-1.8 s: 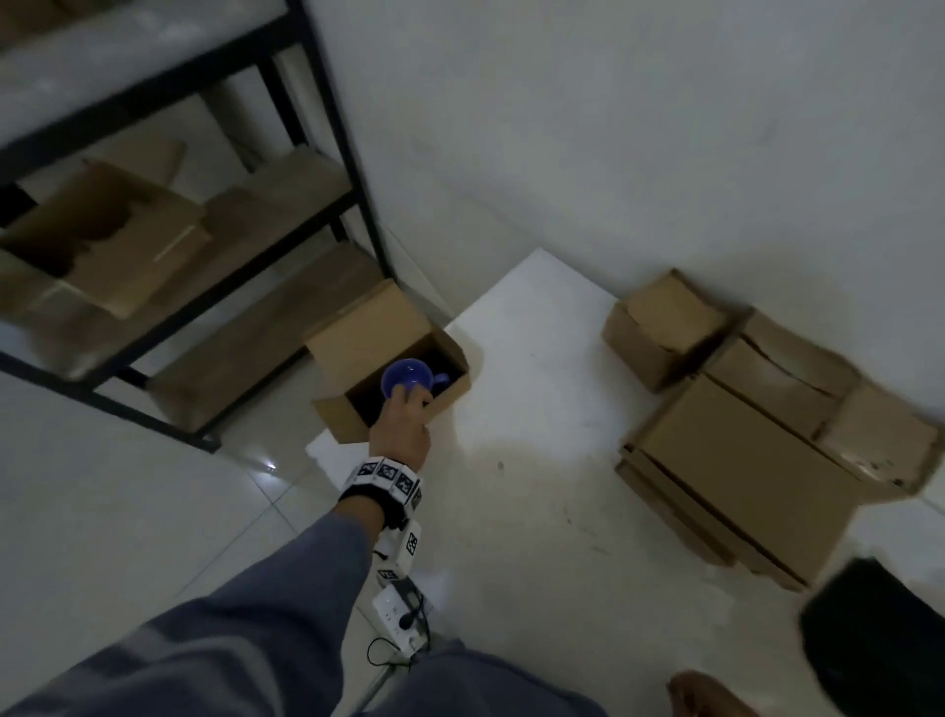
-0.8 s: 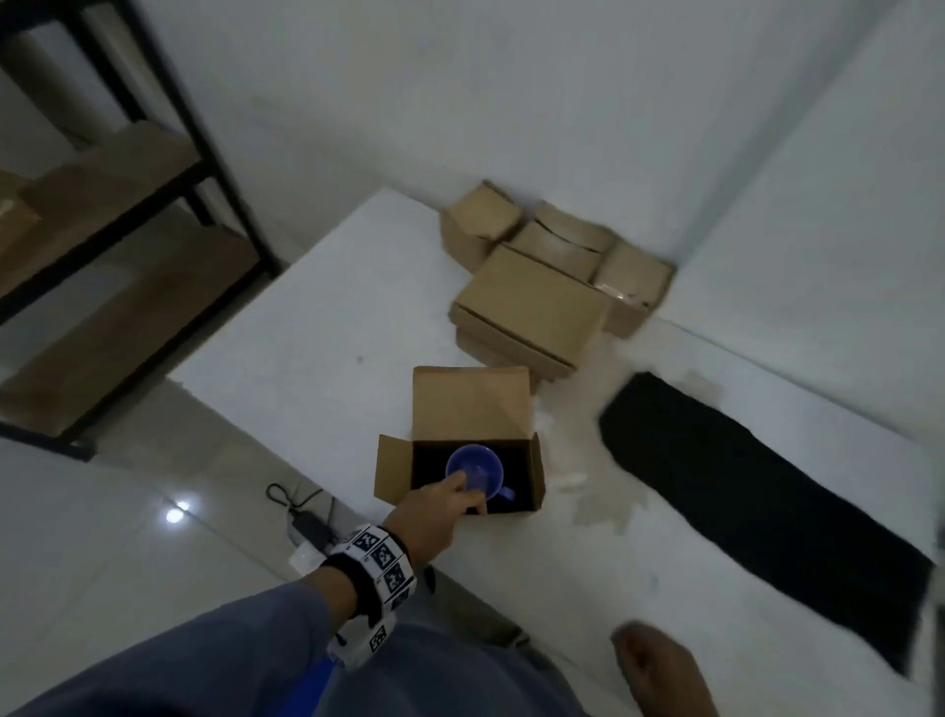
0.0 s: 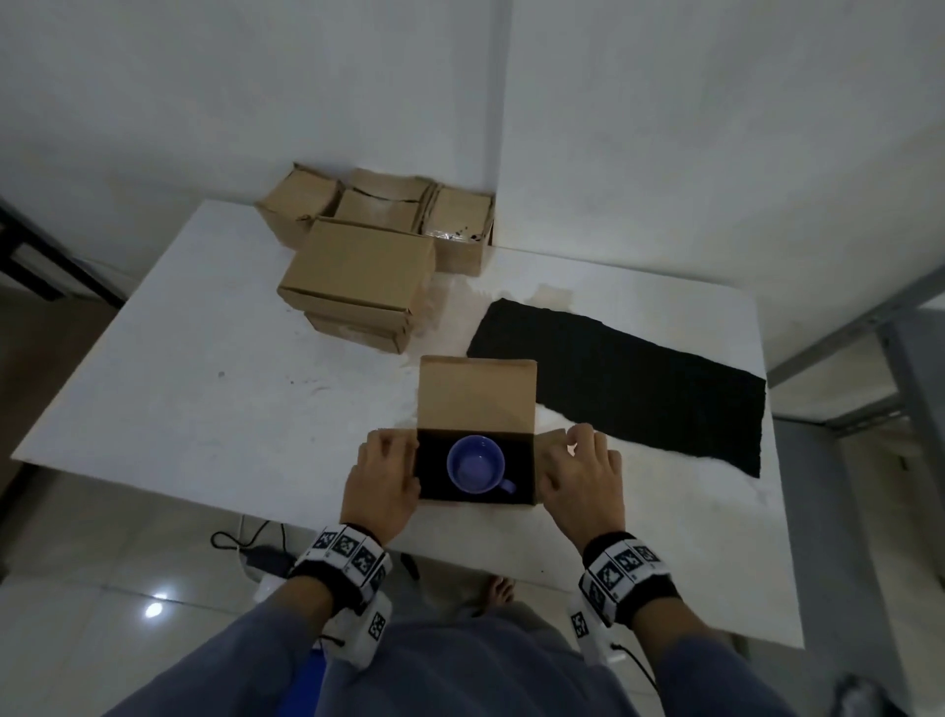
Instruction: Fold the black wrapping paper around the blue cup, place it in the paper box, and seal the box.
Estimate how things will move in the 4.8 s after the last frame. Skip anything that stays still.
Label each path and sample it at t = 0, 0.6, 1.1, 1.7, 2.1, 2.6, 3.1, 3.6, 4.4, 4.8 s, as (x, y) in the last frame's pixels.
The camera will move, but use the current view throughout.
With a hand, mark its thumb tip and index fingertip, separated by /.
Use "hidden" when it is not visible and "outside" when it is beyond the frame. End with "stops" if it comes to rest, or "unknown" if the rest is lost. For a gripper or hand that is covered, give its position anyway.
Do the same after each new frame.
small cardboard box with hinged lid: (475, 438) (468, 423) (456, 407) (428, 357) stops
black wrapping paper: (628, 384) (628, 384) (634, 395) (569, 337) (533, 289) (462, 337) (438, 382) (451, 412) (457, 433) (469, 457)
left hand: (411, 485)/(412, 448) (408, 479)/(408, 441) (414, 461)/(388, 431) (496, 373)/(501, 366) (544, 311)/(534, 309) (445, 359)/(454, 333) (353, 380)/(344, 369) (357, 495)/(361, 487) (436, 448)/(420, 429) (442, 449)/(430, 432)
right hand: (548, 466)/(554, 457) (531, 450)/(531, 446) (577, 422)/(590, 392) (610, 328)/(606, 320) (546, 352)/(543, 329) (527, 361)/(559, 358) (555, 400)/(568, 370) (555, 397)/(555, 370) (472, 435)/(482, 424) (448, 444)/(480, 419)

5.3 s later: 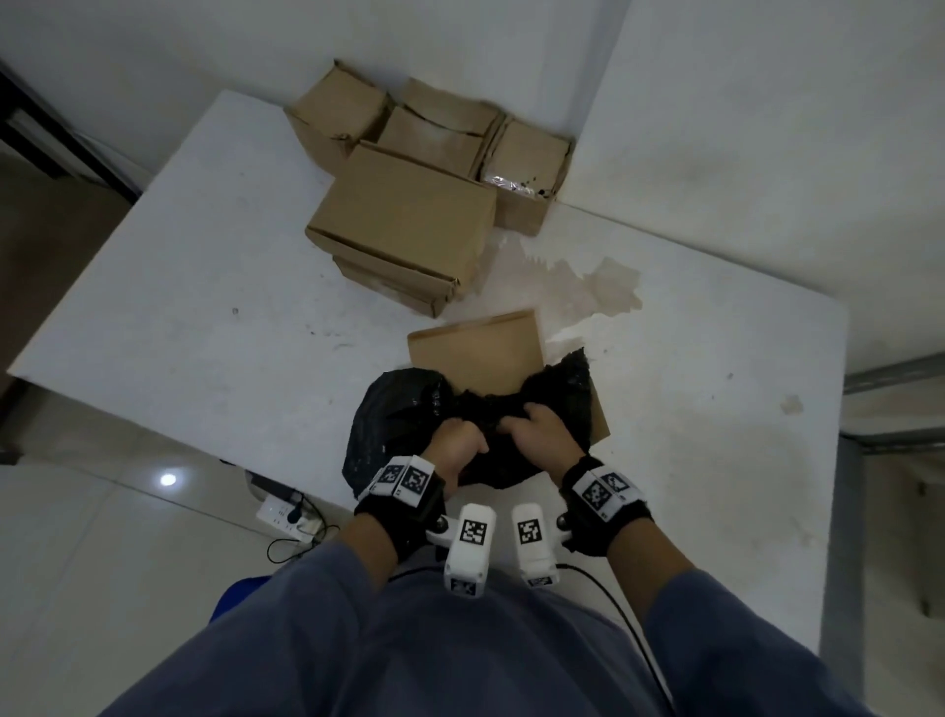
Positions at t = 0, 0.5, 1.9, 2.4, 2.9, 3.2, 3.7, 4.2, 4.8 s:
black wrapping paper: (475, 418) (483, 420) (483, 423) (483, 417) (482, 417) (479, 427) (485, 426) (485, 430) (491, 433)
left hand: (480, 452)/(492, 436) (486, 459)/(471, 423) (476, 448)/(482, 415) (490, 444)/(477, 418) (482, 445)/(479, 428) (461, 459)/(472, 410) (477, 454)/(479, 406) (478, 469)/(474, 410) (469, 461)/(478, 398)
right hand: (501, 424)/(502, 426) (491, 446)/(512, 389) (488, 459)/(507, 405) (484, 446)/(495, 426) (477, 430)/(495, 436) (486, 459)/(506, 412) (484, 450)/(493, 401) (496, 450)/(496, 405) (526, 458)/(508, 412)

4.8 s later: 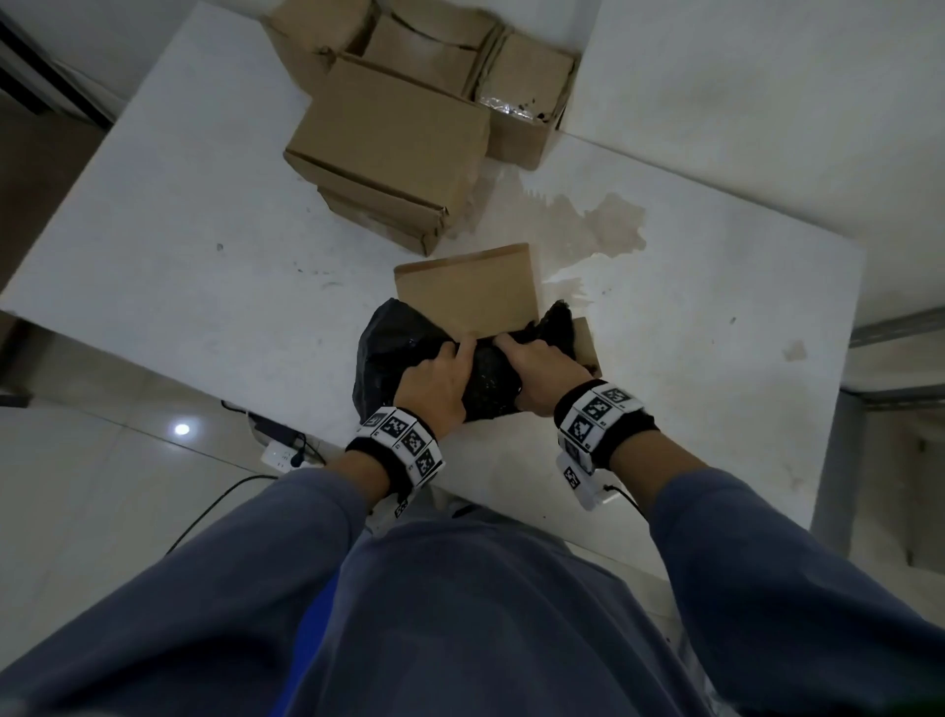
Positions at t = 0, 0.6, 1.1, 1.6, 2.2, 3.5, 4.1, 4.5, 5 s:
small cardboard box with hinged lid: (472, 303) (472, 303) (477, 302) (482, 311) (484, 310) (609, 376) (596, 372) (591, 372) (588, 356)
black wrapping paper: (481, 373) (477, 371) (480, 368) (457, 356) (437, 357) (583, 306) (571, 305) (569, 317) (560, 333)
left hand: (458, 400)/(468, 338) (490, 411)/(470, 345) (482, 403)/(471, 341) (459, 404)/(472, 345) (464, 409)/(471, 349) (541, 365)/(570, 315) (527, 348)/(561, 311) (540, 334)/(569, 302) (517, 340)/(550, 313)
right hand: (516, 397)/(499, 352) (515, 388)/(498, 343) (493, 392)/(518, 360) (481, 375)/(505, 380) (478, 335)/(514, 351) (571, 354)/(571, 320) (535, 340)/(553, 333) (573, 326)/(573, 312) (532, 346)/(542, 346)

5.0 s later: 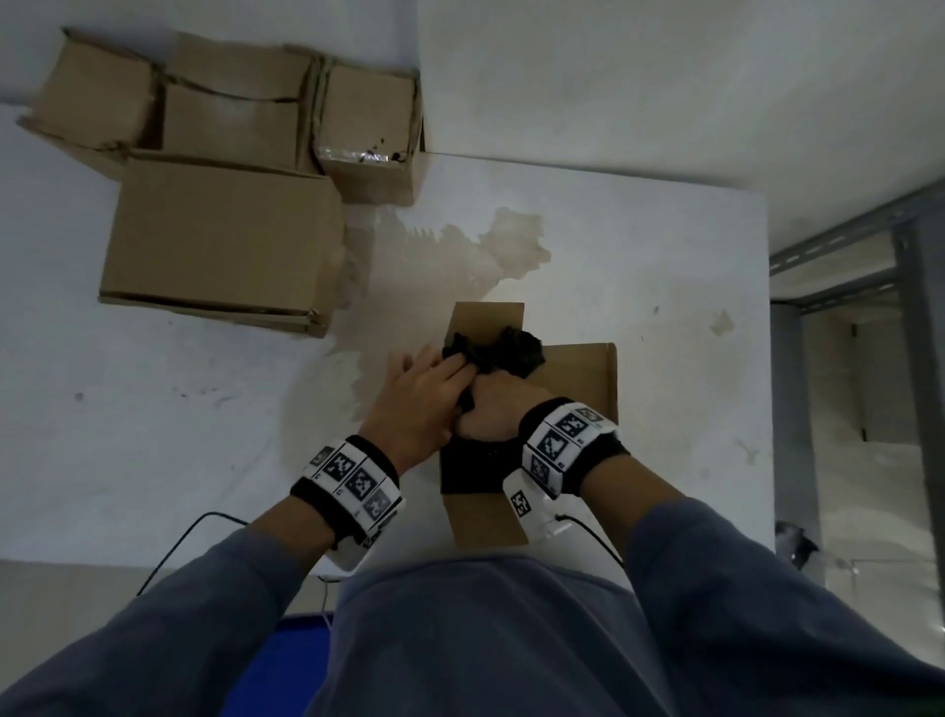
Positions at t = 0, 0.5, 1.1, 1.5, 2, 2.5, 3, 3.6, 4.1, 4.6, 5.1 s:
small cardboard box with hinged lid: (517, 421) (521, 420) (518, 420) (511, 418) (547, 406) (557, 397) (575, 413) stops
black wrapping paper: (484, 392) (480, 405) (476, 420) (480, 451) (657, 551) stops
left hand: (442, 414)/(468, 375) (470, 411)/(466, 383) (478, 422)/(482, 361) (477, 428)/(488, 362) (440, 403)/(440, 372) (485, 415)/(472, 399) (521, 486)/(510, 432) (550, 482)/(521, 438) (535, 473)/(522, 415) (565, 486)/(555, 446) (539, 460)/(562, 456)
right hand: (457, 422)/(469, 414) (470, 414)/(483, 366) (464, 406)/(481, 375) (478, 403)/(490, 403) (542, 426)/(536, 401) (539, 451)/(547, 412) (611, 458)/(651, 419) (580, 480)/(602, 446) (575, 480)/(599, 432) (590, 466)/(599, 430) (597, 485)/(609, 474)

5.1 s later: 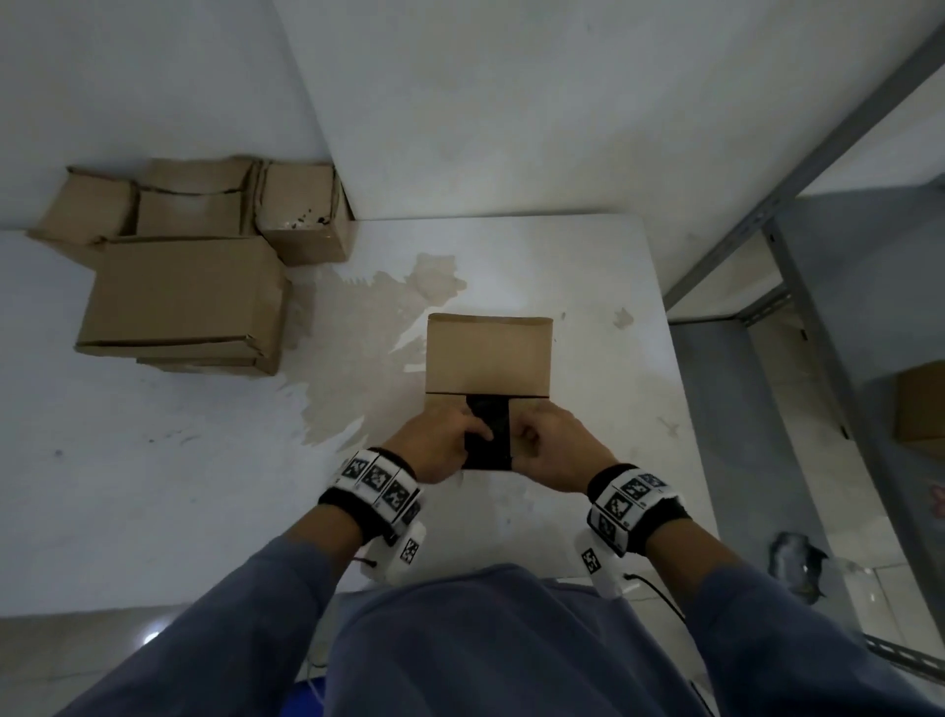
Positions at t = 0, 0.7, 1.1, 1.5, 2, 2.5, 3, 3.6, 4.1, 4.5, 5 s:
small cardboard box with hinged lid: (489, 393) (489, 418) (488, 426) (487, 427) (488, 426) (487, 426) (479, 425) (478, 396) (458, 390) (253, 241) outside
left hand: (463, 445)/(485, 441) (425, 398)/(443, 381) (445, 449)/(442, 410) (436, 467)/(439, 440) (434, 468)/(437, 442) (437, 460)/(431, 462) (474, 474)/(467, 409) (487, 422)/(471, 350) (460, 424)/(457, 343) (149, 340)/(149, 325) outside
right hand: (514, 458)/(523, 446) (549, 426)/(539, 383) (535, 462)/(532, 407) (536, 463)/(538, 427) (543, 463)/(536, 430) (538, 447)/(548, 445) (487, 475)/(488, 414) (472, 431)/(480, 357) (448, 427)/(467, 353) (240, 286)/(303, 195) outside

